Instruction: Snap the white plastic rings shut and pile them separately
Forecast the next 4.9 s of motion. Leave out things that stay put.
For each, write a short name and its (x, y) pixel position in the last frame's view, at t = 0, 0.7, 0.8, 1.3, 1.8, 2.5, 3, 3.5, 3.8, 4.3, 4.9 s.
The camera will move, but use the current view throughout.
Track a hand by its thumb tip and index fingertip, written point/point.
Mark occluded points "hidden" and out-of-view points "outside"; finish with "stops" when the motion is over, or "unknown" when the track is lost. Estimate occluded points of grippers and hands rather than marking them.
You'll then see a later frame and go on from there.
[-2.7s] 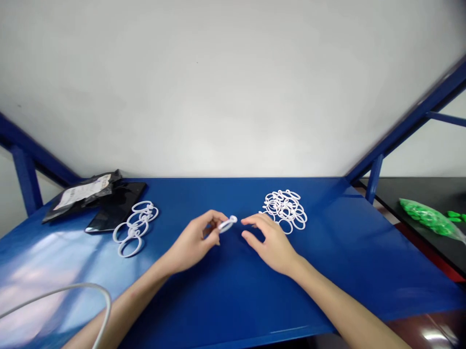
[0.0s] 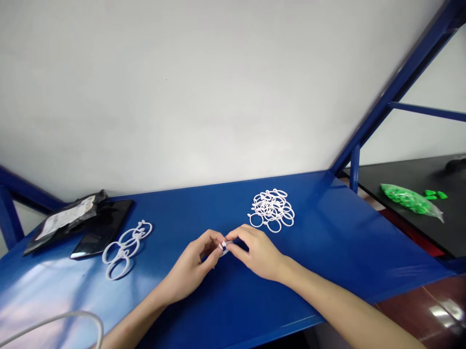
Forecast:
white plastic ring: (222, 248) (223, 246) (223, 248) (223, 244) (224, 247) (270, 207) hidden hidden hidden hidden hidden
white plastic ring: (143, 231) (143, 231) (143, 231) (143, 231) (143, 231) (136, 229) (170, 218) (222, 248) stops
left hand: (222, 244)/(226, 246) (225, 247)/(225, 249) (225, 248)/(226, 250) (223, 246)/(227, 243) (223, 250)/(232, 246) (155, 221)/(145, 219) (175, 219)/(179, 214) (223, 243)/(219, 247) (225, 243)/(226, 245) (224, 245)/(224, 244) (225, 251)/(225, 255)
right hand: (227, 245)/(225, 244) (226, 242)/(227, 250) (225, 243)/(228, 252) (225, 243)/(227, 248) (227, 246)/(232, 256) (263, 202)/(262, 202) (240, 225)/(238, 224) (228, 243)/(225, 246) (227, 246)/(226, 249) (227, 245)/(224, 247) (227, 251)/(224, 255)

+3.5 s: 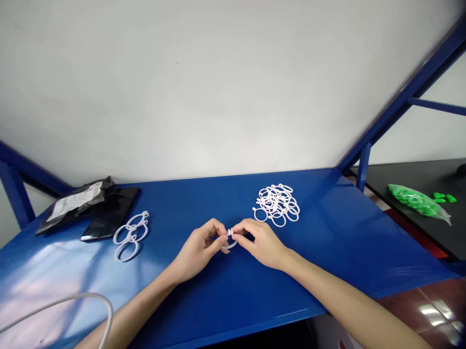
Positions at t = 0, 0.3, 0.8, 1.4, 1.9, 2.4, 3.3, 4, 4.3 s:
white plastic ring: (230, 238) (229, 240) (229, 236) (230, 239) (233, 230) (270, 203) hidden hidden hidden
white plastic ring: (136, 221) (136, 221) (136, 221) (136, 221) (136, 221) (138, 221) (227, 236) (229, 241) (227, 236)
left hand: (229, 234)/(225, 237) (231, 234)/(231, 236) (230, 236)/(229, 235) (231, 242)/(230, 245) (224, 232)/(231, 229) (149, 212)/(148, 208) (229, 235)/(228, 235) (230, 244)/(232, 248) (226, 238)/(231, 239)
right hand: (233, 235)/(231, 237) (232, 237)/(232, 240) (232, 236)/(230, 238) (233, 242)/(230, 246) (235, 230)/(234, 231) (263, 200)/(262, 198) (232, 238)/(230, 237) (232, 244)/(231, 249) (230, 237)/(230, 239)

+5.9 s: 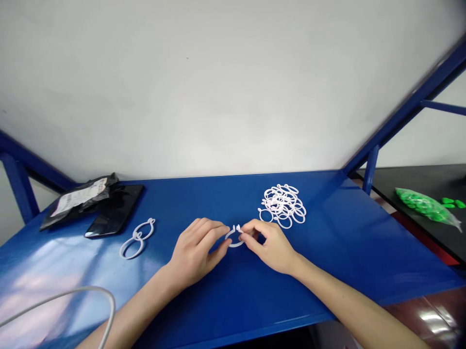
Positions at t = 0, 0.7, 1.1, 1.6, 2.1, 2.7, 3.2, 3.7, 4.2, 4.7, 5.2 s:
left hand: (226, 238)/(231, 235) (234, 236)/(233, 235) (233, 235)/(230, 234) (234, 240)/(234, 241) (233, 243)/(235, 243) (234, 246)/(237, 248) (234, 244)/(237, 246) stops
right hand: (242, 235)/(240, 238) (242, 235)/(237, 235) (242, 237)/(236, 236) (240, 241)/(236, 241) (240, 242)/(236, 244) (241, 245)/(237, 249) (239, 245)/(237, 247) (238, 243)/(237, 244) stops

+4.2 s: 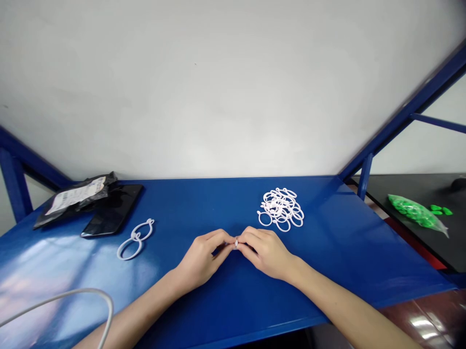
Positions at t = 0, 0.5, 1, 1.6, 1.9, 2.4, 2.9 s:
white plastic ring: (237, 243) (237, 244) (237, 243) (280, 205) (276, 204) (257, 195) (257, 195)
white plastic ring: (142, 232) (142, 232) (142, 232) (144, 231) (145, 230) (147, 230) (169, 229)
white plastic ring: (130, 249) (130, 249) (130, 249) (114, 253) (106, 255) (104, 256) (101, 256)
left hand: (233, 244)/(237, 247) (233, 244)/(236, 246) (232, 244)/(236, 246) (166, 211)/(152, 211) (161, 214)/(168, 206) (143, 217)/(156, 207) (170, 218)/(171, 222)
right hand: (238, 245)/(236, 246) (238, 245)/(236, 246) (238, 244)/(236, 244) (273, 202)/(271, 204) (270, 205)/(270, 201) (257, 216)/(254, 211) (250, 225)/(246, 219)

